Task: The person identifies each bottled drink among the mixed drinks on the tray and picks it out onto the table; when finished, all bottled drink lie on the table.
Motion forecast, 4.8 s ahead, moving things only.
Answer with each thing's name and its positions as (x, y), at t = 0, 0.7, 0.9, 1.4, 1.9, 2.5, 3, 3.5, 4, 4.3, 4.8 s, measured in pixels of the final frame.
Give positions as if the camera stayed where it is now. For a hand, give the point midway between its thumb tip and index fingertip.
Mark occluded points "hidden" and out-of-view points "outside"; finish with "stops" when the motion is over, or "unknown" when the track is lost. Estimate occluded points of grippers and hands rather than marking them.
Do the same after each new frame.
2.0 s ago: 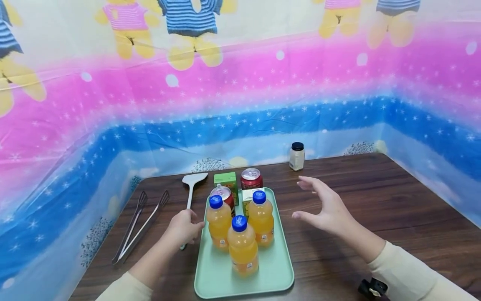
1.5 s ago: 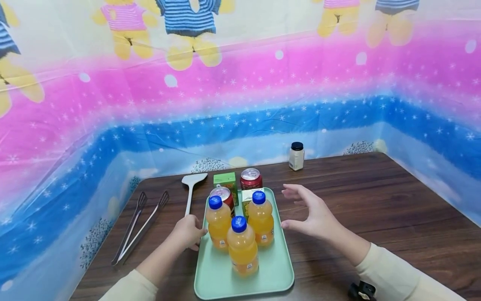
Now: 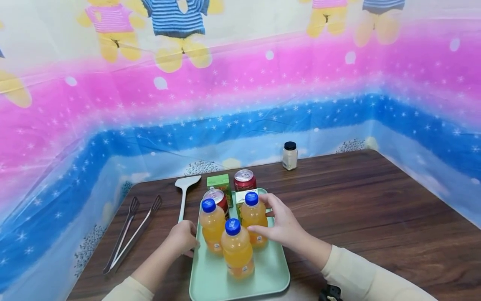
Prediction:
orange drink bottle with blue cap: (254, 220) (254, 220) (255, 220) (264, 215) (279, 203) (284, 185) (283, 178) (286, 181) (288, 182) stops
right hand: (246, 209) (247, 208) (247, 208) (256, 204) (272, 192) (277, 174) (276, 168) (280, 169) (282, 170) (282, 170) (285, 166)

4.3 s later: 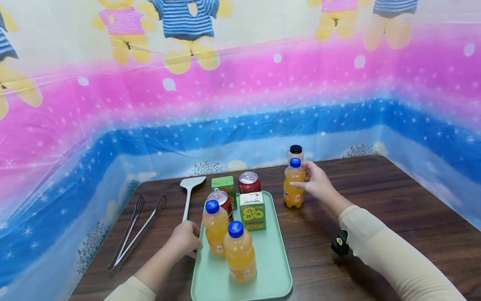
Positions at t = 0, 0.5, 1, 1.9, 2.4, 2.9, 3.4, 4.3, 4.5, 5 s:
right hand: (288, 173) (291, 169) (296, 157) (275, 175) (265, 190) (255, 206) (247, 217) (238, 232) (237, 234) (236, 238)

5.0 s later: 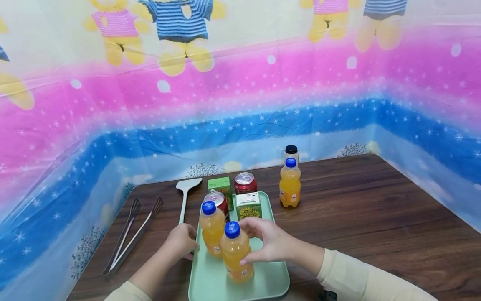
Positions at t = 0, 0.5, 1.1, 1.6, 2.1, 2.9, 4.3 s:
orange drink bottle with blue cap: (236, 252) (237, 252) (238, 251) (241, 243) (252, 240) (279, 217) hidden
right hand: (232, 238) (233, 239) (233, 237) (237, 230) (248, 226) (275, 206) unknown

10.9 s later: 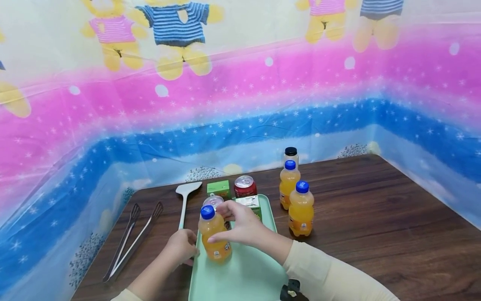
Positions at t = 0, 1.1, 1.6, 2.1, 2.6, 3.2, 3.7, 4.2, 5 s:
orange drink bottle with blue cap: (214, 234) (214, 233) (215, 236) (215, 236) (218, 240) (224, 247) (234, 252) (242, 256) (262, 256)
right hand: (210, 219) (209, 222) (209, 223) (209, 222) (213, 226) (219, 232) (228, 235) (237, 239) (257, 239)

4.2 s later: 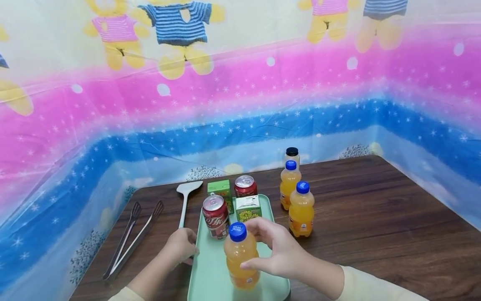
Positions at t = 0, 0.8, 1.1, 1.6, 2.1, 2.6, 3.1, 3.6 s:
orange drink bottle with blue cap: (242, 256) (261, 256) (267, 258) (278, 256) (294, 249) (305, 244) (311, 242) hidden
right hand: (236, 239) (256, 238) (261, 240) (273, 238) (288, 231) (299, 227) (304, 225) unknown

